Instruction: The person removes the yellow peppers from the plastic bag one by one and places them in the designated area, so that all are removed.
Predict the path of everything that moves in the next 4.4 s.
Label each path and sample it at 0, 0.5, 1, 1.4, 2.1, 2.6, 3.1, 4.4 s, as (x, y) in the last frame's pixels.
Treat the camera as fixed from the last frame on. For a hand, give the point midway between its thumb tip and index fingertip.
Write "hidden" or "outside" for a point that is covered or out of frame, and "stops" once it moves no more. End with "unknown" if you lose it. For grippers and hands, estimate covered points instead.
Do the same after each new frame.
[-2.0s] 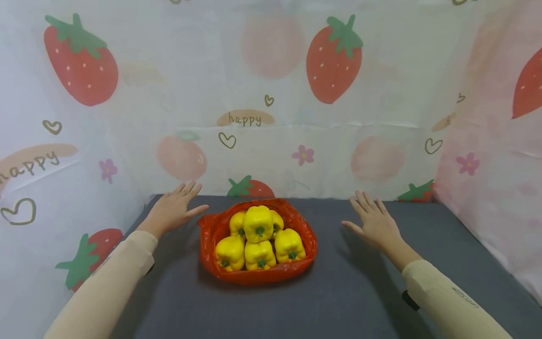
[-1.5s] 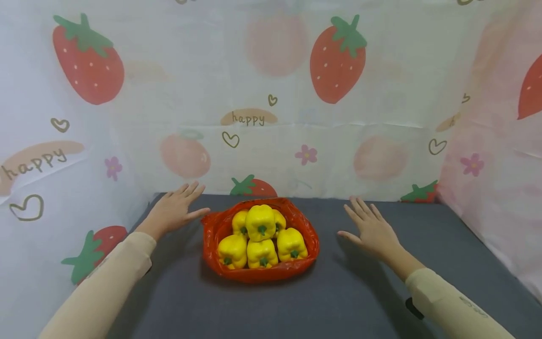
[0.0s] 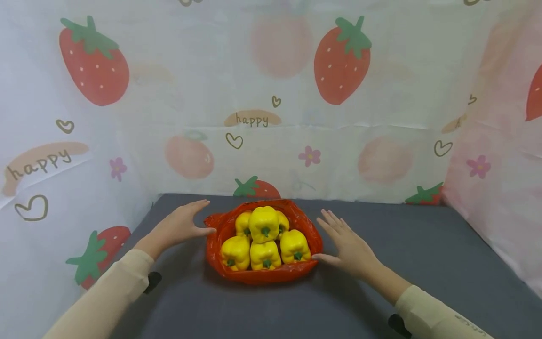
right hand: (309, 233) (297, 230) (289, 228) (280, 224) (270, 218) (266, 217) (263, 216) (261, 213)

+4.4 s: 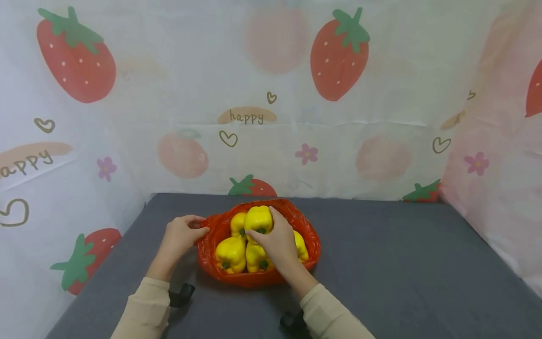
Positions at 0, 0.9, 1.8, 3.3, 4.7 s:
yellow bell pepper: (258, 223) (262, 222) (274, 218) (300, 215) (333, 212)
right hand: (256, 213) (259, 213) (271, 209) (296, 208) (327, 205)

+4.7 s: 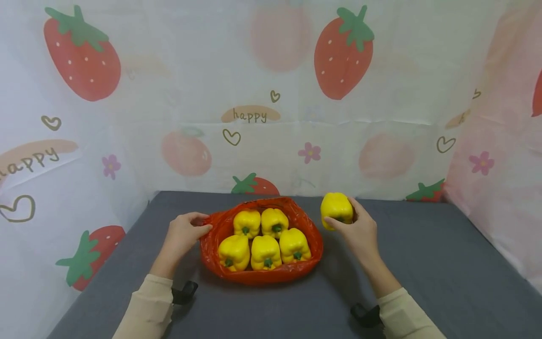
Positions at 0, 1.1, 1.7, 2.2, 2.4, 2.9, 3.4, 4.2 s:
yellow bell pepper: (336, 211) (343, 213) (351, 216) (351, 218) (349, 220) (348, 221) stops
right hand: (329, 204) (337, 204) (345, 206) (344, 208) (344, 209) (342, 210) (342, 212) (344, 215)

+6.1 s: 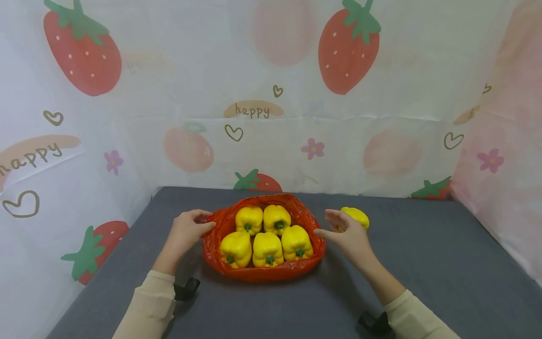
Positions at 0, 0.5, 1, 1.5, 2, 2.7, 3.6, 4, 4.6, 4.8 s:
right hand: (314, 216) (305, 221) (297, 225) (292, 229) (290, 229) stops

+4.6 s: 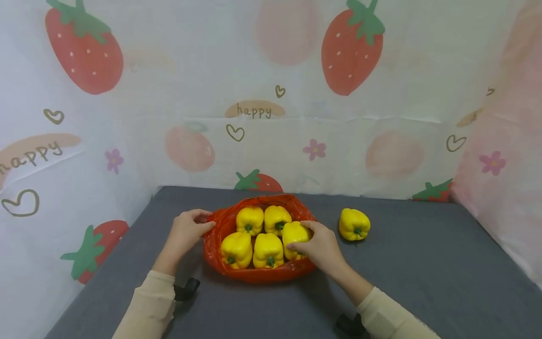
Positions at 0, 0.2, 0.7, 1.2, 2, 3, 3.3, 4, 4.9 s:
yellow bell pepper: (296, 240) (296, 240) (298, 238) (303, 236) (310, 229) (334, 219) (342, 217) (359, 215) (378, 211)
right hand: (290, 228) (289, 228) (291, 225) (295, 223) (305, 216) (327, 208) (336, 206) (352, 203) (372, 199)

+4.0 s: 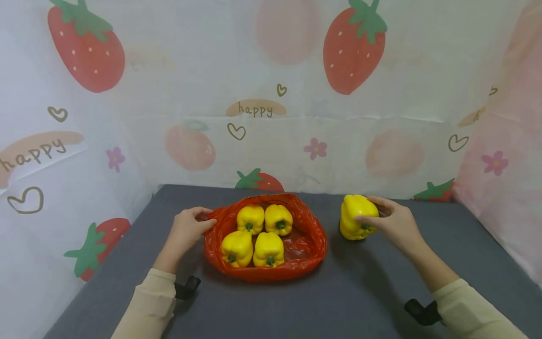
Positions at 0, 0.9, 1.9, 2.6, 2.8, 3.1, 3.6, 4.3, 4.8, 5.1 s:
yellow bell pepper: (360, 215) (379, 211) (395, 217) (394, 221) stops
right hand: (353, 203) (373, 199) (389, 204) (385, 208) (383, 209) stops

